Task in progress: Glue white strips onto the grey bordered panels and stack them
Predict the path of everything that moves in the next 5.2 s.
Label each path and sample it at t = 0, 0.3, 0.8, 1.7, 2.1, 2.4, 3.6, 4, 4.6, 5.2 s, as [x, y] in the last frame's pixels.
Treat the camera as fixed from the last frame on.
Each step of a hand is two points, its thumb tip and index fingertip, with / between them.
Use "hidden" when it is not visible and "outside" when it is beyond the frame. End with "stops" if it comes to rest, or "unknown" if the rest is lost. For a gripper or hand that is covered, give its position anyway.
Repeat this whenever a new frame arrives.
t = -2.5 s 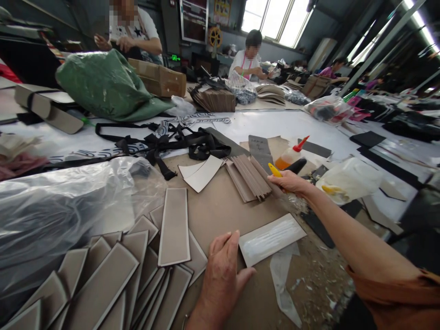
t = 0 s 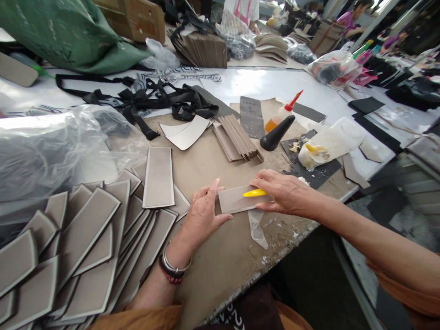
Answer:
yellow-handled glue brush: [256, 193] [258, 194] [255, 196] [248, 200] [248, 200] [249, 198] [271, 214] [277, 204] [287, 189] [312, 176]
white dark-edged panel: [245, 200] [247, 198] [246, 198] [246, 200] [245, 199] [244, 199] [252, 197] [254, 199] [257, 202] [277, 223]
grey-brown insert strip: [244, 199] [247, 199] [244, 199] [243, 200] [242, 199] [243, 199] [252, 197] [254, 199] [257, 202] [277, 223]
left hand: [228, 216]/[220, 180] [228, 217]/[221, 180] [228, 217]/[223, 184] [229, 216]/[228, 195] [229, 216]/[227, 190] [230, 216]/[231, 199] [236, 216]/[236, 200] [246, 193]/[240, 191] [264, 203]/[260, 201] [283, 211]/[271, 203]
right hand: [259, 203]/[252, 189] [259, 204]/[252, 191] [258, 203]/[252, 194] [258, 204]/[254, 195] [257, 204]/[253, 194] [257, 205]/[253, 192] [282, 207]/[265, 200] unknown

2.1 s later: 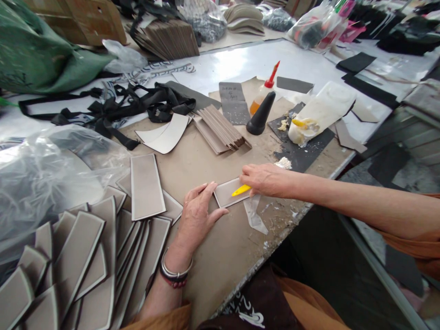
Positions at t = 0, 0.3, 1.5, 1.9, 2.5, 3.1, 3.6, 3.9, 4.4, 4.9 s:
yellow-handled glue brush: [242, 190] [242, 188] [266, 199] [270, 188] [276, 171] [293, 155] [289, 168] [282, 170] [264, 175] [252, 190]
white dark-edged panel: [237, 190] [236, 190] [244, 186] [246, 188] [249, 191] [265, 210] [266, 235] [270, 240] [263, 239] [221, 196]
grey-brown insert strip: [236, 190] [236, 190] [244, 186] [246, 188] [249, 191] [265, 210] [266, 235] [270, 240] [263, 239] [221, 196]
left hand: [224, 209]/[217, 184] [225, 210]/[224, 193] [231, 209]/[228, 192] [240, 183]/[234, 182] [256, 190]/[252, 189] [267, 198]/[259, 190] [264, 203]/[256, 190] [265, 207]/[256, 193] [255, 202]/[250, 190] [205, 174]/[215, 174]
right hand: [251, 192]/[246, 183] [251, 193]/[246, 181] [276, 190]/[259, 186] unknown

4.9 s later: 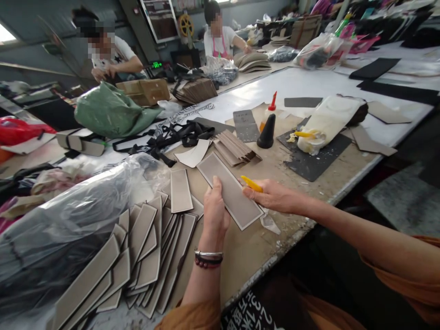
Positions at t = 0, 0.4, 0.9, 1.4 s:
yellow-handled glue brush: [253, 185] [245, 192] [238, 185] [241, 202]
white dark-edged panel: [230, 191] [225, 187] [217, 185] [220, 196]
grey-brown insert strip: [230, 191] [225, 187] [217, 185] [220, 196]
left hand: [219, 175]/[227, 176] [218, 170]/[221, 173] [206, 168]/[214, 167] [202, 178]/[208, 179]
right hand: [240, 191]/[250, 200] [235, 199]/[243, 205] [223, 195]/[234, 203] [229, 208]/[238, 214]

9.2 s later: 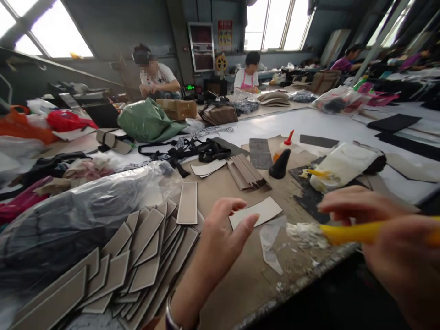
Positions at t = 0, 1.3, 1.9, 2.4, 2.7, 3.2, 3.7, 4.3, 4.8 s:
yellow-handled glue brush: [351, 234] [293, 203] [275, 225] [266, 225] [269, 225] [285, 219] [290, 214] [286, 232] [259, 238]
left hand: [254, 223]/[247, 212] [237, 234]/[232, 213] [238, 236]/[235, 215] [240, 242]/[233, 216] [241, 242]/[234, 216] [241, 242]/[234, 216] [241, 240]/[234, 218] [242, 237]/[235, 216] [237, 239]/[234, 216]
right hand: [365, 213]/[314, 212] [279, 200]/[284, 205] [270, 219]/[268, 221] [250, 222]/[249, 225] [257, 221]/[256, 225] [272, 216]/[273, 218] [282, 211]/[280, 210] [277, 228]/[270, 225] [248, 239]/[243, 236]

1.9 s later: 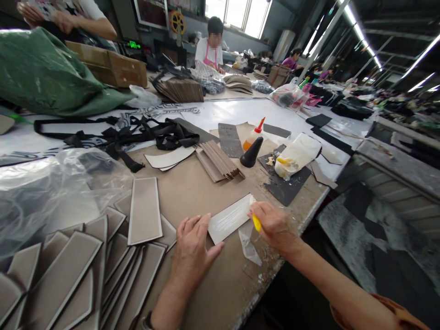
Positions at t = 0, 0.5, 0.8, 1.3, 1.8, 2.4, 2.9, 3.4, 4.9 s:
yellow-handled glue brush: [256, 219] [252, 226] [253, 223] [267, 213] [270, 206] [269, 228] [247, 244] [256, 220] [262, 194]
white dark-edged panel: [232, 218] [238, 216] [237, 214] [235, 214] [234, 217] [235, 214] [238, 215] [239, 215] [244, 223]
right hand: [251, 214]/[248, 215] [235, 225]/[232, 228] [240, 222]/[239, 224] [255, 211]/[254, 213] [262, 204]/[259, 203] [260, 224]/[253, 222] [234, 247]/[229, 245] [240, 220]/[238, 221] [265, 195]/[258, 195]

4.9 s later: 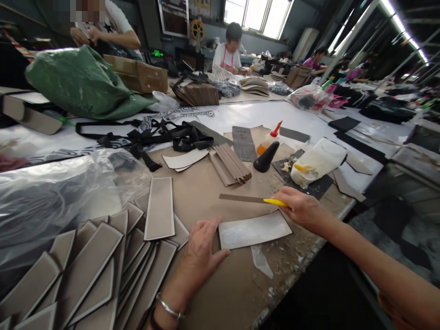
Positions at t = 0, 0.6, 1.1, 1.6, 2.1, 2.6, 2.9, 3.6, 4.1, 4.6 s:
yellow-handled glue brush: [276, 202] [252, 196] [268, 204] [273, 228] [266, 231] [263, 233] [261, 235] [261, 240] stops
white dark-edged panel: [255, 230] [256, 230] [253, 232] [249, 235] [247, 233] stops
grey-brown insert strip: [250, 199] [241, 194] [247, 207] [254, 231] [248, 233] [246, 233] stops
left hand: [222, 247]/[223, 219] [223, 249]/[223, 218] [224, 249]/[221, 218] [227, 251]/[221, 216] [227, 250]/[222, 218] [228, 250]/[225, 226] stops
right hand: [279, 203]/[271, 202] [253, 202]/[249, 195] [267, 218]/[259, 202] [273, 238]/[263, 225] [267, 240]/[257, 227] [267, 239]/[258, 229] stops

